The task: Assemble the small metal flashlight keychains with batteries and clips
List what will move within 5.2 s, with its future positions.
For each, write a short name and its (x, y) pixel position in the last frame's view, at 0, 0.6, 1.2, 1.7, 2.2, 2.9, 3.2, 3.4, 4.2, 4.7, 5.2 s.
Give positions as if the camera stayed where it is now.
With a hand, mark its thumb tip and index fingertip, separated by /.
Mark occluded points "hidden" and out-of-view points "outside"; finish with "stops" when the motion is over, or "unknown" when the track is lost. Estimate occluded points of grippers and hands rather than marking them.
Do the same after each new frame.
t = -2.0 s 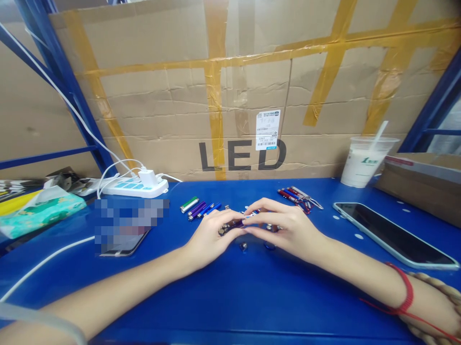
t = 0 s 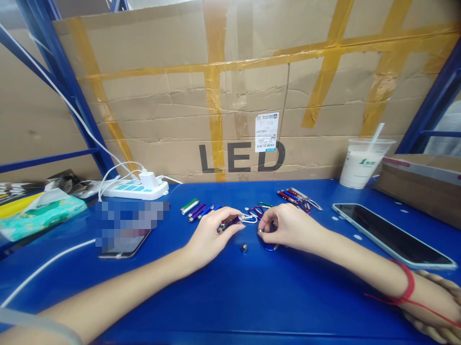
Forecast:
purple flashlight body: (228, 223) (231, 227) (230, 228) (226, 221) (226, 223) (227, 224) (227, 224) (227, 224) (231, 226) (234, 234) (234, 229)
small metal flashlight end cap: (243, 248) (243, 248) (243, 248) (243, 248) (247, 245) (251, 241) (252, 240) (252, 239) (249, 217) (248, 221) (244, 219)
silver button battery: (260, 231) (249, 220) hidden hidden hidden hidden hidden hidden hidden hidden hidden
left hand: (243, 224)/(244, 220) (247, 229)/(249, 224) (246, 229)/(251, 223) (238, 218)/(240, 216) (241, 220)/(242, 217) (240, 220)/(243, 217) (241, 221)/(243, 218) (242, 222)/(243, 219) (245, 224)/(251, 223) (248, 231)/(247, 245) (245, 228)/(255, 231)
right hand: (264, 234)/(261, 234) (256, 223)/(252, 224) (252, 231)/(245, 228) (246, 251)/(243, 241) (248, 249)/(241, 252) (255, 243)/(243, 238) (257, 242)/(244, 236) (256, 240)/(243, 237) (252, 214)/(245, 208) (250, 224)/(245, 217) (246, 220)/(243, 214)

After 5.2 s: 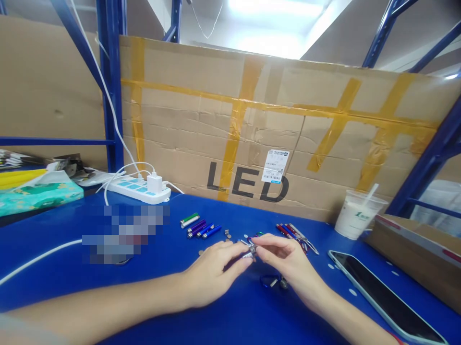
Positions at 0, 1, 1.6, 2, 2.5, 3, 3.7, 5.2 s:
small metal flashlight end cap: (253, 248) (250, 259) (251, 252) (253, 261) (252, 258) (251, 254) (253, 253) (253, 258)
left hand: (250, 257)/(258, 263) (243, 260)/(243, 269) (244, 255)/(250, 253) (248, 263)/(254, 272) (247, 261)/(251, 271) (248, 257)/(250, 265) stops
right hand: (255, 250)/(251, 242) (249, 261)/(253, 270) (251, 255)/(252, 263) (251, 256)/(252, 264) (250, 255)/(252, 265) (250, 253)/(247, 260) (253, 250)/(252, 256) (252, 257)/(254, 264)

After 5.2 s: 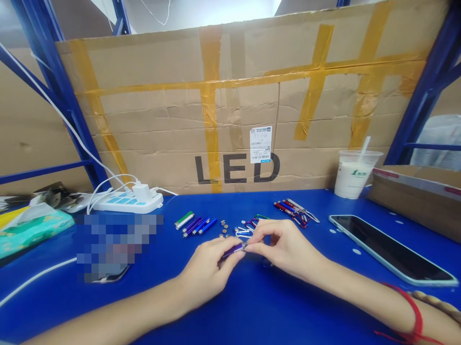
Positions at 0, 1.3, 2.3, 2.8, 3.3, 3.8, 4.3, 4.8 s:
purple flashlight body: (231, 251) (230, 247) (222, 240) (222, 237) (226, 240) (218, 231) (224, 239) (228, 247)
small metal flashlight end cap: (244, 245) (242, 238) (233, 230) (228, 227) (233, 231) (221, 222) (228, 229) (234, 237)
purple carabiner clip: (250, 226) (250, 226) (250, 226) (250, 226) (254, 230) (248, 221) (239, 232) (241, 243)
left hand: (241, 250)/(245, 253) (242, 246)/(247, 239) (236, 234)/(236, 234) (234, 235)/(228, 229) (239, 237)/(238, 249) (232, 228)/(228, 244) (237, 237)/(226, 250) (238, 243)/(227, 256)
right hand: (245, 244)/(248, 250) (243, 228)/(253, 247) (252, 243)/(246, 234) (256, 225)/(252, 220) (257, 234)/(258, 234) (255, 231)/(253, 231) (244, 253)/(240, 247) (242, 256)/(248, 262)

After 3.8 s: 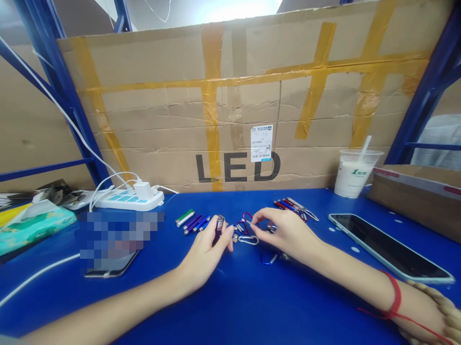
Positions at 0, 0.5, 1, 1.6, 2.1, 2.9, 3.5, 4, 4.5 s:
purple flashlight body: (219, 228) (224, 236) (229, 244) (229, 243) (232, 251) (229, 239) (265, 205) hidden hidden
small metal flashlight end cap: (221, 219) (229, 226) (234, 234) (234, 234) (239, 243) (233, 233) (269, 192) hidden hidden
purple carabiner clip: (249, 218) (240, 229) (243, 239) (242, 239) (242, 230) (240, 230) (273, 184) hidden hidden
left hand: (232, 225)/(228, 241) (237, 234)/(227, 246) (238, 240)/(228, 252) (239, 239)/(228, 253) (244, 249)/(238, 259) (241, 238)/(232, 252) (242, 241)/(241, 236) (238, 241)/(240, 239) (237, 242)/(240, 241)
right hand: (255, 228)/(253, 229) (244, 249)/(240, 243) (243, 252)/(248, 259) (242, 252)/(246, 264) (251, 236)/(241, 236) (248, 240)/(239, 238) (275, 187)/(269, 190) (272, 194)/(273, 203) (270, 211)/(273, 212)

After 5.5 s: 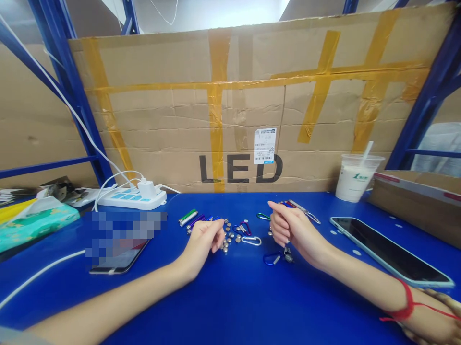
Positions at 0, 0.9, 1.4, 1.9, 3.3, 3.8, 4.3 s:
blue flashlight body: (213, 223) (213, 223) (213, 223) (217, 224) (207, 215) (228, 236) (232, 243)
silver button battery: hidden hidden hidden hidden (247, 242) (242, 229) hidden
left hand: (226, 217)/(217, 249) (225, 231)/(232, 229) (210, 218)/(205, 215) (218, 223)/(214, 225) (218, 207)/(220, 221) (241, 234)/(239, 248) (242, 242)/(236, 261)
right hand: (266, 202)/(286, 228) (253, 233)/(269, 253) (253, 234)/(270, 255) (253, 240)/(255, 247) (247, 244)/(248, 242) (254, 236)/(244, 230) (256, 247)/(244, 248)

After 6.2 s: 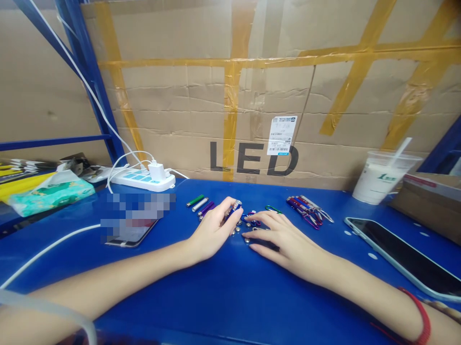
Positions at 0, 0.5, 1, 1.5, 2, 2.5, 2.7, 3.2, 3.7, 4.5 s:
blue flashlight body: (231, 212) (233, 216) (233, 217) (241, 228) (243, 229) (229, 208) (231, 209) (234, 213) (240, 220) (242, 225)
silver button battery: (247, 241) (247, 247) (249, 248) (253, 222) hidden hidden hidden hidden hidden hidden
silver button battery: hidden hidden hidden hidden hidden hidden hidden (252, 239) (254, 219) (252, 224)
left hand: (242, 209)/(239, 216) (246, 214)/(241, 222) (246, 214)/(241, 223) (251, 232)/(251, 234) (252, 232)/(255, 233) (240, 205)/(241, 214) (242, 206)/(242, 215) (245, 211)/(246, 219) (249, 220)/(244, 233) (250, 227)/(249, 235)
right hand: (253, 245)/(241, 239) (250, 251)/(246, 249) (251, 249)/(249, 249) (265, 229)/(255, 226) (262, 233)/(254, 234) (253, 241)/(247, 221) (254, 240)/(247, 229) (254, 241)/(252, 240) (262, 222)/(257, 221) (262, 229)/(257, 229)

